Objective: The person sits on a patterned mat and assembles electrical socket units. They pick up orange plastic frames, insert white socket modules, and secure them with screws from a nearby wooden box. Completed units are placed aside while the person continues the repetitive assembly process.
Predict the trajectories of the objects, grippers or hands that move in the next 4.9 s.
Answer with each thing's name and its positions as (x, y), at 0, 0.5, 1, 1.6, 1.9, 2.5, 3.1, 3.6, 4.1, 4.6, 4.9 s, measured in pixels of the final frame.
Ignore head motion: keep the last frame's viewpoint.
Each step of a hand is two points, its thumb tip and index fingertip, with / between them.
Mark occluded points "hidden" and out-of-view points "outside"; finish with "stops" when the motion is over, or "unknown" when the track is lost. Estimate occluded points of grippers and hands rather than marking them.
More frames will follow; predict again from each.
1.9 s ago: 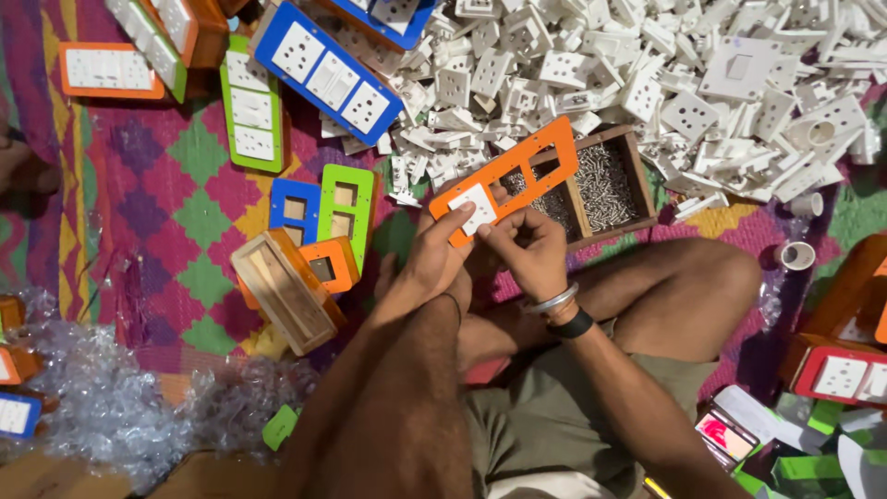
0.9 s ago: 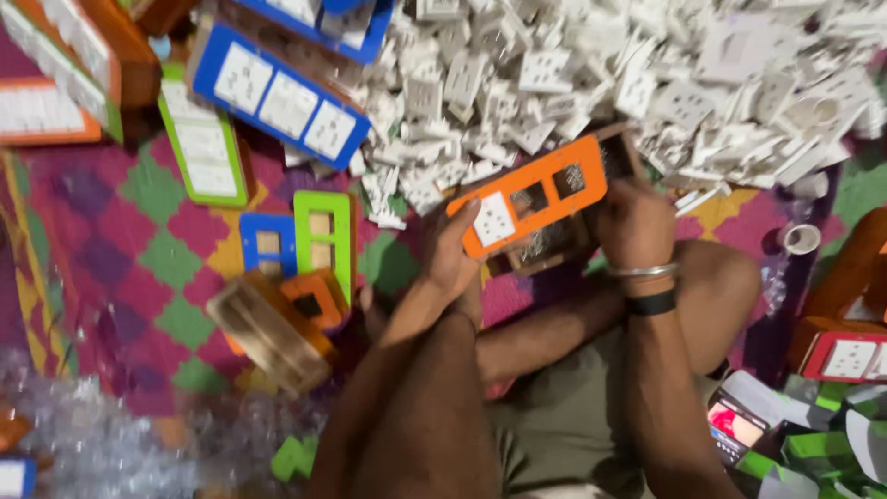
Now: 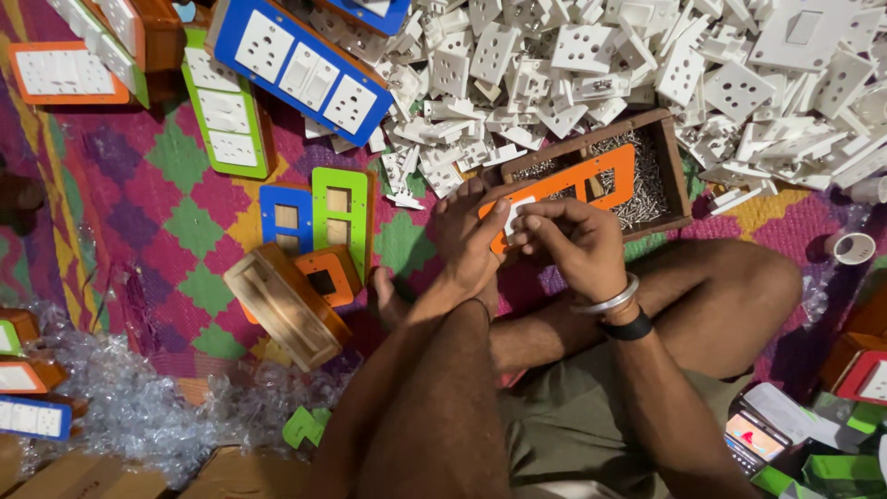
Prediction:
orange plastic frame with white socket: (559, 195) (562, 188) (563, 186) (535, 173) (566, 183) (546, 169) (308, 89) (175, 169) outside outside (65, 113)
left hand: (499, 203)/(526, 188) (511, 210)/(529, 187) (516, 214)/(529, 197) (473, 199)/(500, 176) (492, 220)/(486, 174) (477, 212)/(485, 183) (476, 189)/(478, 173) (485, 194)/(474, 170) (616, 235)/(621, 178) (737, 277)/(730, 267) (655, 294)/(661, 284)
right hand: (534, 219)/(525, 210) (525, 220)/(527, 220) (528, 218)/(535, 213) (538, 205)/(549, 217) (597, 184)/(591, 180) (583, 174)/(577, 180) (588, 222)/(602, 214) (665, 408)/(684, 395) (618, 404)/(618, 400) (574, 387)/(580, 384) (560, 411)/(571, 405)

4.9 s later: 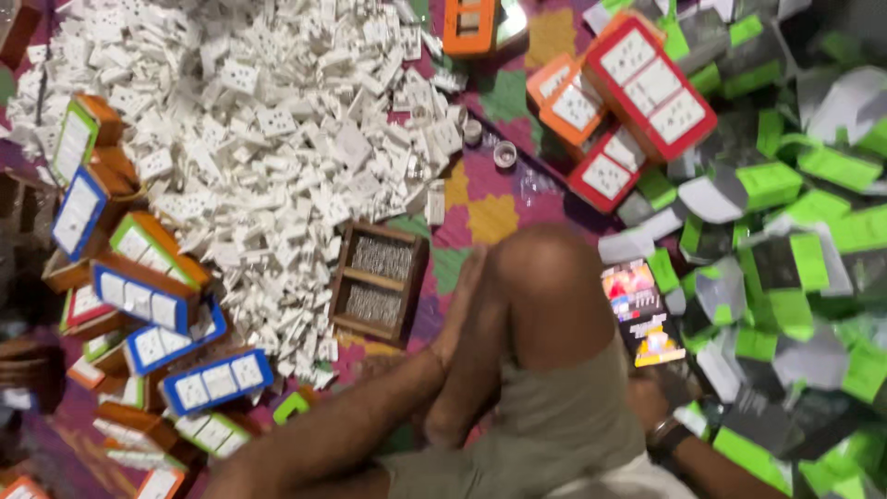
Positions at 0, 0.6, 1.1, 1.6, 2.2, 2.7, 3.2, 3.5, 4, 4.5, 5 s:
orange plastic frame with white socket: (75, 497) (76, 368) (217, 372) (262, 330) (295, 222) (246, 320) (260, 262) (231, 248) (349, 268) (394, 244) (368, 271)
left hand: (491, 273)/(503, 259) (484, 260)/(489, 236) (263, 403)/(242, 374) (292, 392)/(267, 372) (309, 288)/(288, 268) (261, 378)/(253, 356) (283, 327)/(268, 305) (256, 303)/(240, 275) (356, 329)/(342, 311) (403, 295)/(390, 279) (377, 319)/(366, 305)
right hand: (595, 392)/(602, 378) (550, 377)/(558, 349) (459, 341)/(452, 298) (458, 189)/(444, 164) (461, 199)/(444, 174) (396, 185)/(403, 171) (448, 194)/(448, 177) (445, 189)/(449, 180) (452, 185)/(451, 162) (443, 237)/(424, 188) (422, 248)/(418, 237)

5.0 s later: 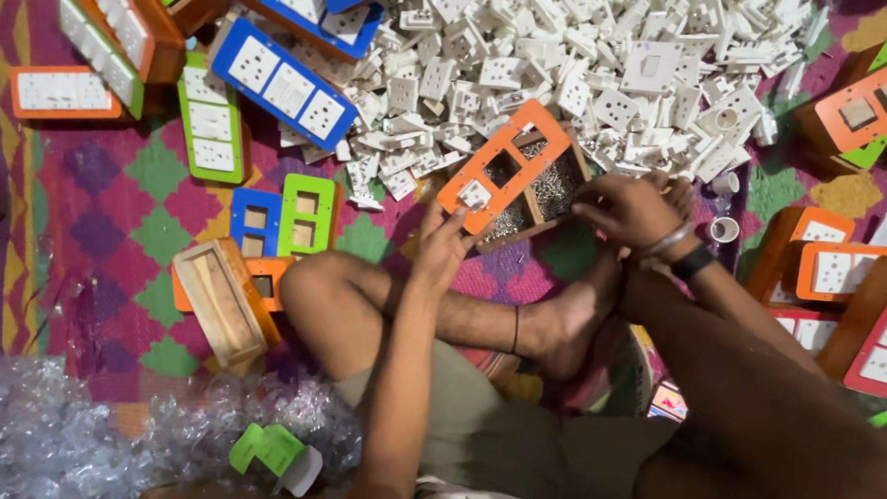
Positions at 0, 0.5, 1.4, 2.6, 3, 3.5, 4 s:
orange plastic frame with white socket: (503, 166) (516, 158) (443, 139) (427, 142) (441, 139) (422, 134) (416, 134)
two-compartment wooden screw box: (527, 194) (527, 194) (524, 186) (555, 172) (555, 176) (561, 184) (557, 174)
left hand: (462, 210)/(462, 186) (471, 198)/(470, 174) (418, 194)/(408, 170) (412, 198)/(403, 177) (422, 199)/(414, 178) (409, 197)/(398, 173) (403, 195)/(393, 174)
right hand: (580, 211)/(583, 198) (557, 207)/(562, 201) (517, 198)/(540, 196) (598, 150)/(632, 151) (610, 149)/(635, 146) (632, 135)/(621, 148) (629, 126)/(622, 134)

